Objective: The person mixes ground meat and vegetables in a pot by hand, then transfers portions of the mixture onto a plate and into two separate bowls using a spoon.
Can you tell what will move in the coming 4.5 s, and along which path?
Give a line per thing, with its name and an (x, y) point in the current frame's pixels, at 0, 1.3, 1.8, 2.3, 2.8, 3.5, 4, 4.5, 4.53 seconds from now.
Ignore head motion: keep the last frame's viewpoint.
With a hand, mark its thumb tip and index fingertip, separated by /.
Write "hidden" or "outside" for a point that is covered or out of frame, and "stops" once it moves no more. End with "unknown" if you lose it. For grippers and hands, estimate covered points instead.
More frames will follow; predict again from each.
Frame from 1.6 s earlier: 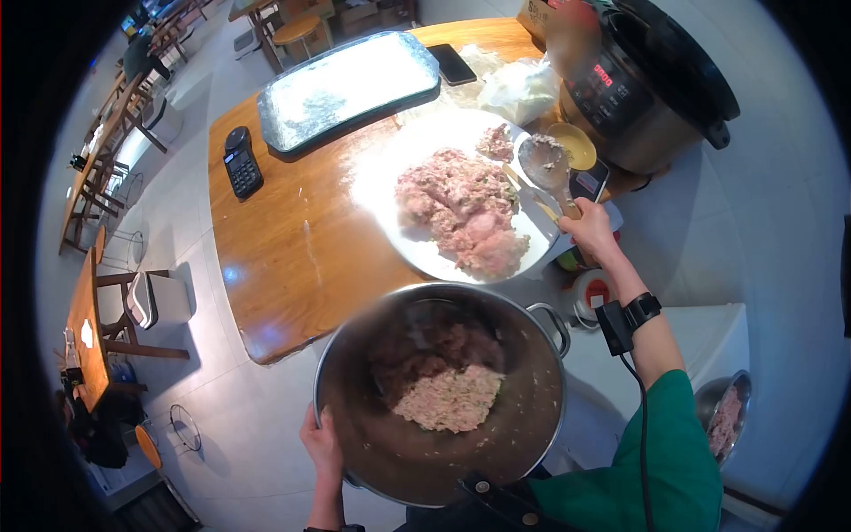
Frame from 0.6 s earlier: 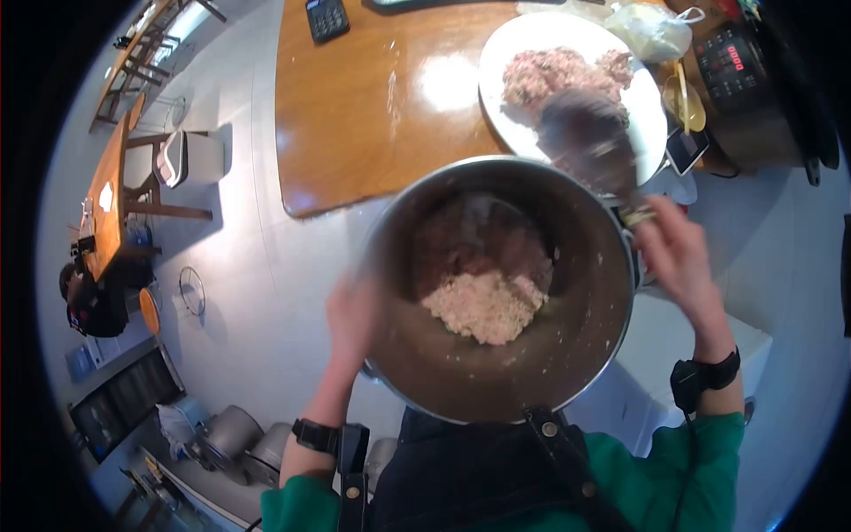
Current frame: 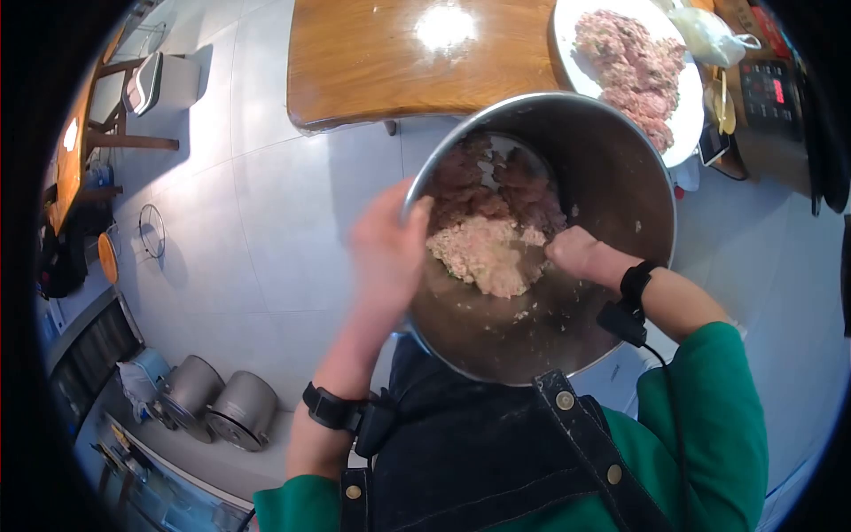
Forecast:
large steel pot: (539, 239) (556, 247) (552, 246) (561, 246) (561, 246) (563, 249) (556, 243) (555, 218) (555, 218)
metal serving spoon: (527, 253) (505, 248) (641, 237) (692, 86) (741, 75) (729, 88) (561, 187) (503, 197) (503, 197)
left hand: (418, 202)/(413, 184) (434, 188)/(432, 174) (422, 192)/(417, 180) (429, 191)/(426, 179) (431, 194)/(429, 186) (435, 191)/(437, 185) (435, 192)/(426, 177) (433, 189)/(433, 165) (434, 188)/(434, 165)
right hand: (563, 260)/(562, 258) (543, 277)/(541, 268) (659, 296)/(655, 268) (711, 121)/(714, 109) (757, 123)/(756, 112) (735, 143)/(737, 119) (593, 215)/(594, 204) (516, 203)/(517, 205) (516, 208)/(518, 209)

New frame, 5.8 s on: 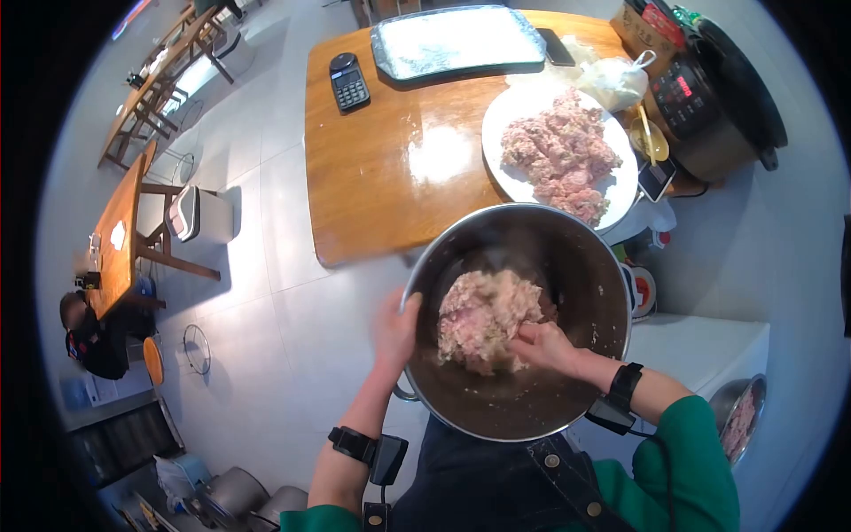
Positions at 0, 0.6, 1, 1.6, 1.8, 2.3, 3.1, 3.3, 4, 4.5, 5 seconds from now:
large steel pot: (516, 322) (520, 322) (518, 318) (516, 324) (510, 324) (496, 306) (502, 307) (507, 318) (521, 320) (509, 320) (518, 321)
metal serving spoon: (495, 326) (601, 155) (547, 115) (584, 109) (560, 193) (510, 312) (476, 336) (490, 339) (604, 137) (634, 113) (578, 115)
right hand: (511, 346)/(514, 340) (627, 199)/(622, 176) (581, 162)/(562, 126) (616, 167)/(607, 133) (612, 248)/(600, 213) (525, 305)/(524, 301) (487, 340)/(491, 344) (513, 346)/(515, 354) (611, 174)/(618, 151) (644, 157)/(642, 129) (595, 164)/(591, 121)

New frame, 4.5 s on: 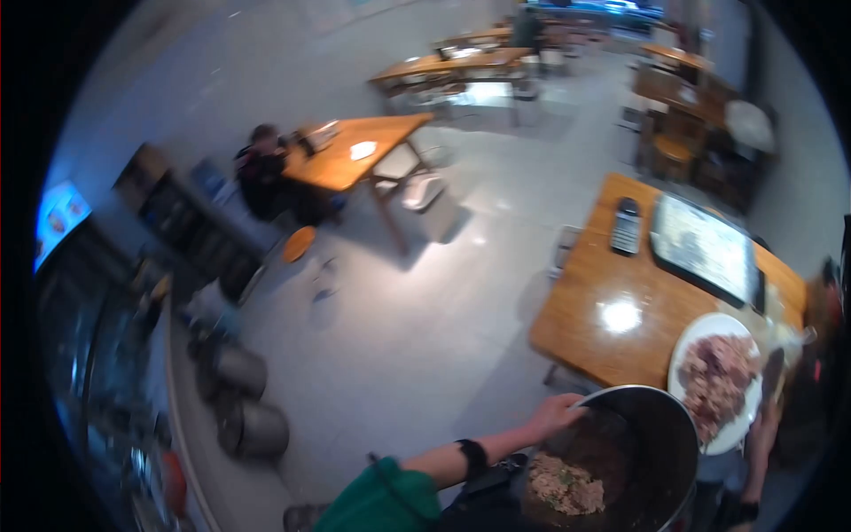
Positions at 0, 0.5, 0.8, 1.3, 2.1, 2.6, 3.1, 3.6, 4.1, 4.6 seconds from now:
metal serving spoon: (773, 376) (741, 360) (746, 383) (706, 378) (753, 380) (751, 403) (762, 381) (632, 451) (630, 457) (614, 455)
right hand: (759, 413)/(770, 391) (729, 401)/(746, 369) (738, 425)/(753, 398) (704, 421)/(719, 389) (740, 425)/(757, 396) (738, 439)/(748, 420) (741, 426)/(757, 406) (638, 485)/(645, 468) (635, 486)/(640, 470) (632, 471)/(634, 471)

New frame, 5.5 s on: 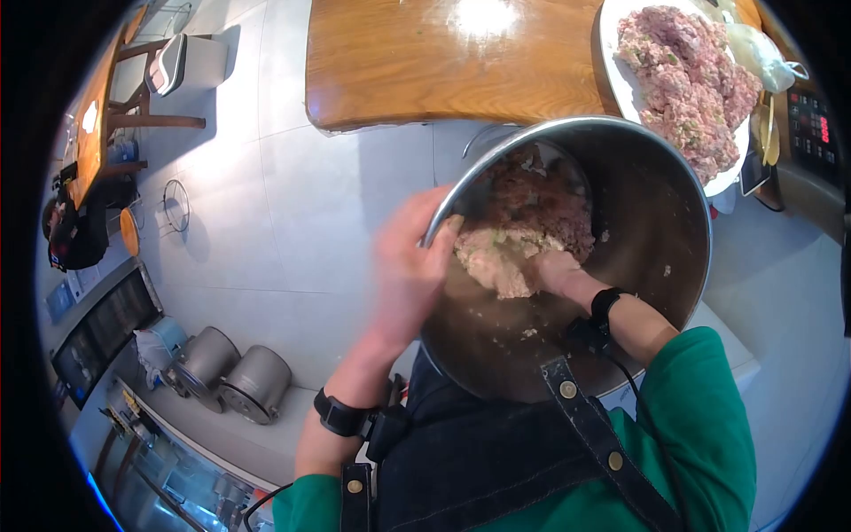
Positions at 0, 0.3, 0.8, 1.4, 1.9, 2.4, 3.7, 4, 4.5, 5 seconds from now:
large steel pot: (564, 259) (568, 256) (566, 242) (579, 277) (582, 282) (596, 287) (581, 282) (572, 265) (578, 256) (580, 250)
metal serving spoon: (519, 263) (511, 262) (492, 250) (529, 280) (779, 216) (743, 141) (562, 259) (512, 249) (573, 221) (518, 217)
left hand: (450, 221)/(451, 194) (455, 221)/(453, 192) (454, 234)/(450, 195) (449, 228)/(446, 203) (447, 226)/(449, 205) (468, 232)/(467, 213) (449, 218)/(447, 191) (451, 220)/(451, 191) (454, 223)/(453, 192) (457, 227)/(456, 197)
right hand: (533, 277)/(535, 272) (532, 275)/(535, 270) (508, 254)/(516, 253) (560, 301)/(558, 287) (776, 280)/(768, 264) (744, 180)/(745, 168) (594, 273)/(592, 270) (535, 273)/(532, 268) (581, 227)/(585, 231) (531, 219)/(534, 223)

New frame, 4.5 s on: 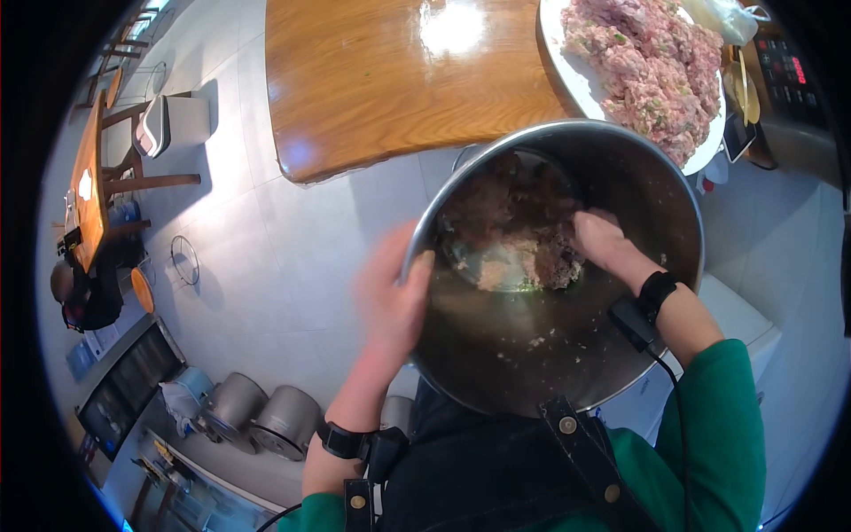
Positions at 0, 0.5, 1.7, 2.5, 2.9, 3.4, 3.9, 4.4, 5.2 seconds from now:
large steel pot: (551, 269) (551, 263) (568, 294) (569, 294) (572, 294) (570, 302) stops
metal serving spoon: (558, 226) (505, 231) (763, 178) (774, 113) (710, 87) (764, 111) (754, 89) (654, 78) (581, 203)
right hand: (567, 231)/(573, 234) (518, 231)/(523, 234) (771, 272)/(763, 239) (772, 185)/(781, 136) (726, 165)/(726, 112) (787, 176)/(767, 137) (770, 185)/(775, 128) (691, 157)/(687, 95) (612, 222)/(608, 212)

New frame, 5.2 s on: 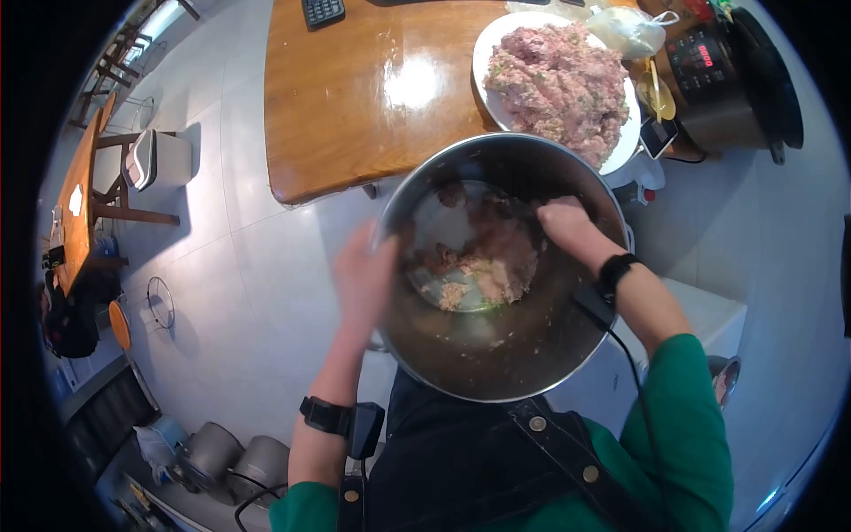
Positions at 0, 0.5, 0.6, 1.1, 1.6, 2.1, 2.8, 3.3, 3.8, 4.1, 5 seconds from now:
large steel pot: (503, 266) (489, 248) (489, 247) (482, 244) (514, 264) (512, 273) (514, 271) (511, 271) (514, 270) (507, 268) (491, 239)
metal serving spoon: (516, 210) (501, 237) (499, 248) (460, 283) (452, 282) (636, 175) (649, 50) (615, 76) (622, 43) (520, 223) (453, 280)
right hand: (544, 221)/(540, 215) (524, 248)/(525, 250) (520, 254)/(519, 254) (486, 299)/(485, 294) (488, 302)/(482, 294) (660, 225)/(653, 216) (669, 116)/(658, 76) (638, 137)/(631, 91) (654, 130)/(646, 79) (571, 238)/(563, 229) (485, 276)/(485, 272)

